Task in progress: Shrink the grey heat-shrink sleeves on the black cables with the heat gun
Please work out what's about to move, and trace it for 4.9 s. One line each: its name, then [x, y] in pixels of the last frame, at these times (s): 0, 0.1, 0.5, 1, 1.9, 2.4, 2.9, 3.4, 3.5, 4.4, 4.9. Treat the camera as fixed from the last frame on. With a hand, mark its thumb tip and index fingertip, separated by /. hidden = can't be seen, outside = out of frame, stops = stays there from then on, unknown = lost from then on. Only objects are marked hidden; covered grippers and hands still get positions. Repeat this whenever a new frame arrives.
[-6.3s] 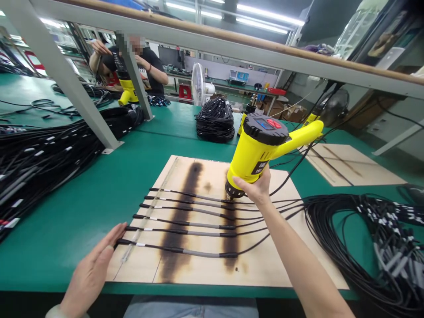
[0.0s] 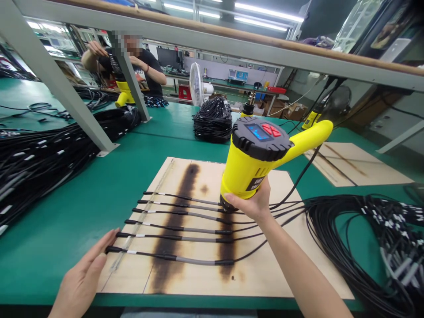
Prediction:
yellow heat gun: [252, 164] [252, 163] [256, 161] [256, 161] [257, 164] [259, 165] [255, 168] [255, 175] [256, 175] [259, 176] [261, 177]
right hand: [226, 195]/[248, 170] [226, 195]/[248, 169] [229, 195]/[248, 170] [229, 195]/[250, 166] [230, 196]/[247, 173] [231, 197]/[248, 175] [227, 205]/[245, 176] [228, 212]/[249, 179] [227, 212]/[249, 179] [231, 211]/[252, 180] [231, 213]/[252, 182]

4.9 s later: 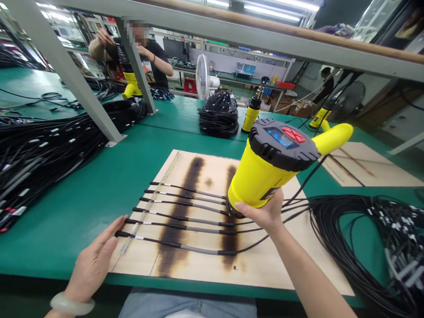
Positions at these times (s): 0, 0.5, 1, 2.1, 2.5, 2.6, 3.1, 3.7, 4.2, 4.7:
yellow heat gun: [267, 170] [268, 171] [259, 181] [267, 176] [268, 177] [269, 177] [270, 179] [263, 192] [276, 183] [279, 186]
right hand: [236, 204]/[258, 174] [237, 203]/[260, 175] [226, 223]/[250, 184] [235, 214]/[253, 182] [234, 217]/[250, 191] [234, 217]/[249, 192] [234, 217]/[248, 195] [226, 237]/[240, 207] [238, 225]/[252, 202] [239, 228]/[253, 204]

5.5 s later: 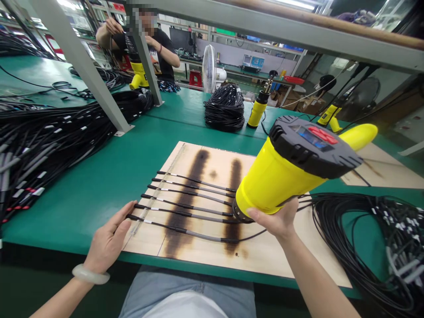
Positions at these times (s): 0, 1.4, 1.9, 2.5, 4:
yellow heat gun: [286, 171] [288, 203] [293, 198] [296, 199] [295, 194]
right hand: [246, 208]/[262, 186] [239, 248]/[250, 226] [245, 242]/[261, 221] [250, 241]/[262, 227] [252, 235]/[270, 209]

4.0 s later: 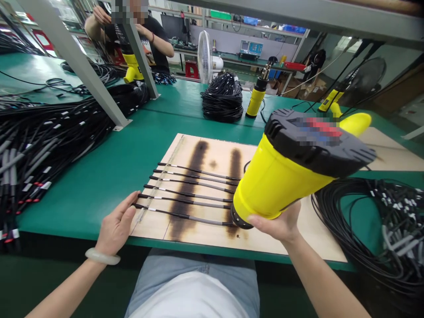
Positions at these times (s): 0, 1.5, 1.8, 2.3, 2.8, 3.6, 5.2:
yellow heat gun: [288, 172] [288, 165] [290, 164] [293, 165] [290, 166] [293, 149] [294, 144]
right hand: [247, 212]/[264, 187] [259, 215]/[277, 176] [260, 215]/[283, 172] [257, 212]/[285, 174] [257, 213]/[283, 176] [257, 197]/[286, 160] [257, 188]/[284, 158]

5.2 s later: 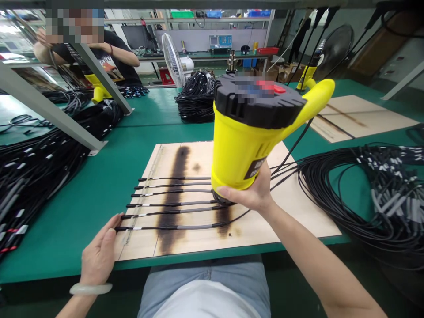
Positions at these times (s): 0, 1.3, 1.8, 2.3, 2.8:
yellow heat gun: [247, 138] [251, 164] [243, 137] [239, 125] [234, 125]
right hand: [218, 193]/[243, 154] [222, 221]/[244, 174] [214, 188]/[237, 151] [211, 171]/[237, 140] [209, 169]/[233, 138]

